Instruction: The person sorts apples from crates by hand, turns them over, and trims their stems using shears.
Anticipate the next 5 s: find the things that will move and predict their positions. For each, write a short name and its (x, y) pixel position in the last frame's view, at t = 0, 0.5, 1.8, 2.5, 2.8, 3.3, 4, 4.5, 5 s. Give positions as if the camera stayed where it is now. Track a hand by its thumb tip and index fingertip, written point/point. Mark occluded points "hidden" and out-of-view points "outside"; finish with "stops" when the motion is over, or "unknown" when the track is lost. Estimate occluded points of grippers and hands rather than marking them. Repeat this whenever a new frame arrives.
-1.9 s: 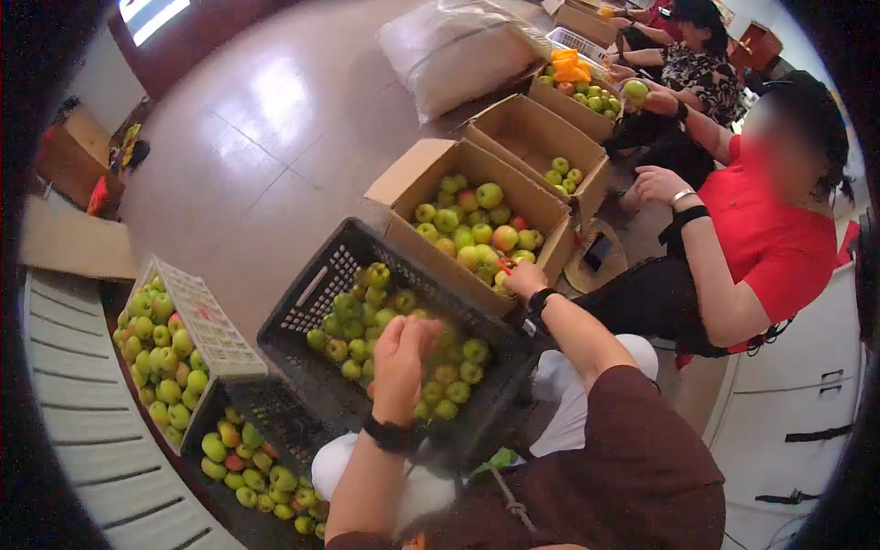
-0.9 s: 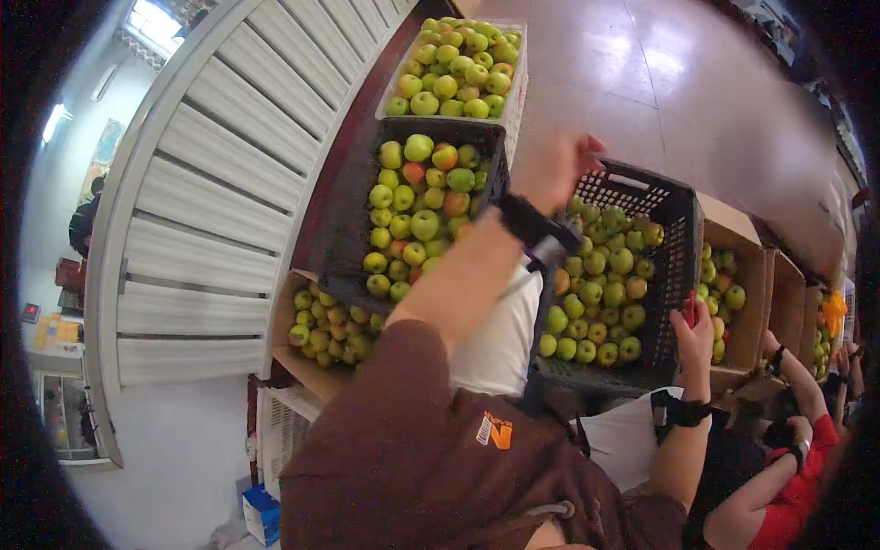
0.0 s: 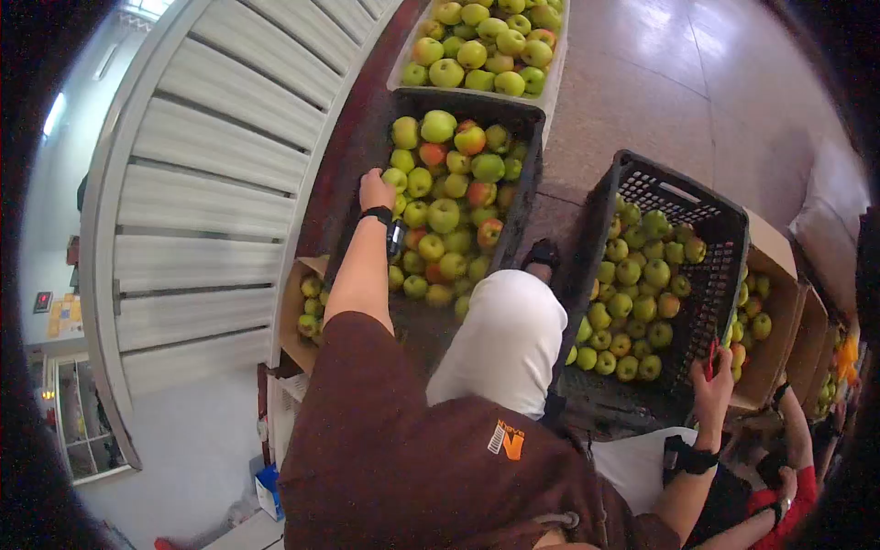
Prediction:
red-handled shears: (712, 356) (711, 351) (709, 354) (711, 372) (672, 448) (668, 462) (652, 466) (602, 372) (296, 309)
left hand: (387, 181)/(378, 170) (407, 192)/(390, 175) (437, 227)/(424, 225) (517, 257)/(523, 234) (603, 460)/(631, 421) (606, 484)/(646, 440) (609, 476)/(633, 445) (565, 402)/(587, 357) (300, 312)/(289, 307)
right hand: (698, 366)/(715, 347) (695, 363)/(710, 345) (694, 367)/(711, 346) (692, 389)/(712, 372) (646, 445)/(665, 426) (640, 460)/(662, 428) (638, 461)/(646, 441) (644, 464)/(650, 439) (649, 441)/(652, 422)

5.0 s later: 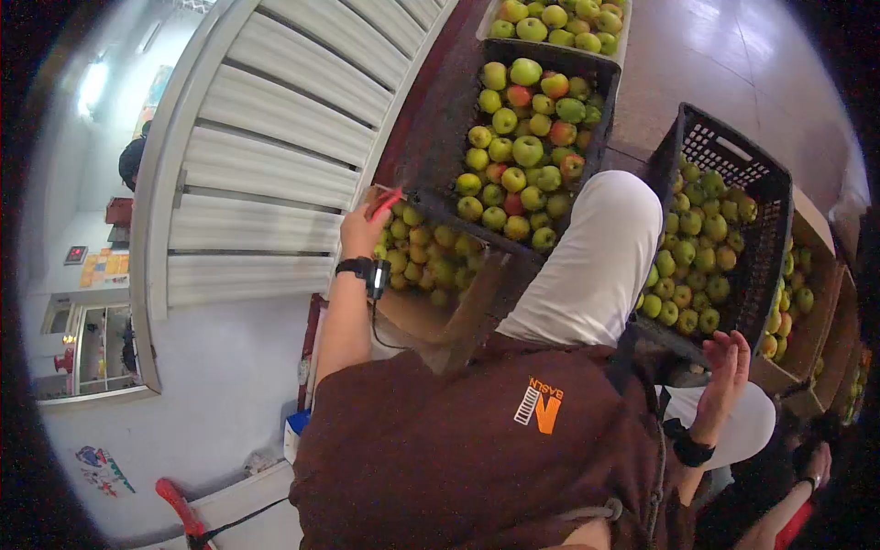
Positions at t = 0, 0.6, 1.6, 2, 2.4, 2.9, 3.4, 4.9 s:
left hand: (389, 211)/(375, 209) (396, 214)/(385, 202) (678, 134)/(683, 81) (694, 187)/(689, 183) (686, 165)/(683, 157) (698, 172)/(699, 160) (709, 176)/(706, 159) (754, 98)/(760, 110)
right hand: (733, 346)/(732, 331) (720, 335)/(722, 321) (679, 341)/(692, 322) (649, 222)/(661, 229) (644, 232)/(652, 239) (643, 275)/(653, 279) (639, 362)/(648, 352) (745, 233)/(745, 233)

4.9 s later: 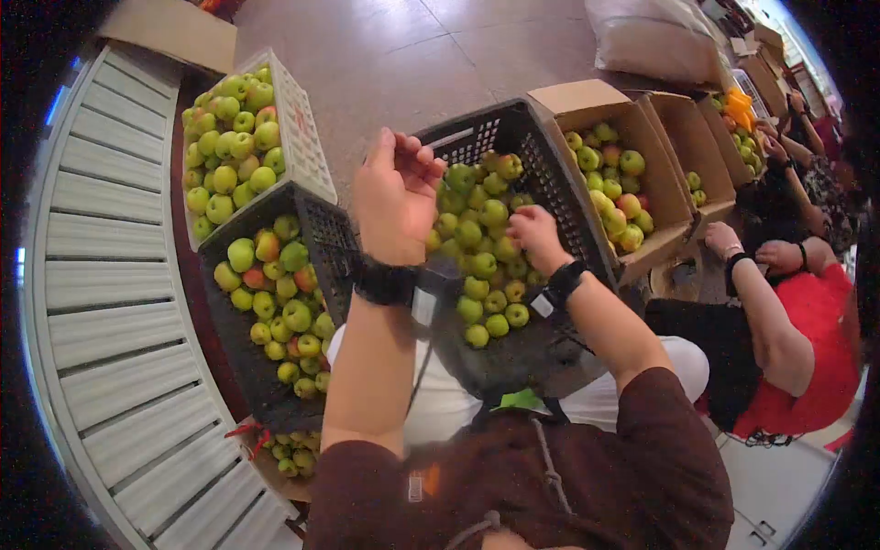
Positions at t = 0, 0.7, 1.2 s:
yellow-green apple: (510, 166) (494, 159) (498, 205)
left hand: (383, 132)/(398, 140) (347, 125)/(366, 128) (458, 162)/(457, 147)
right hand: (511, 217)/(513, 212) (506, 172)/(496, 156) (511, 180)/(499, 194)

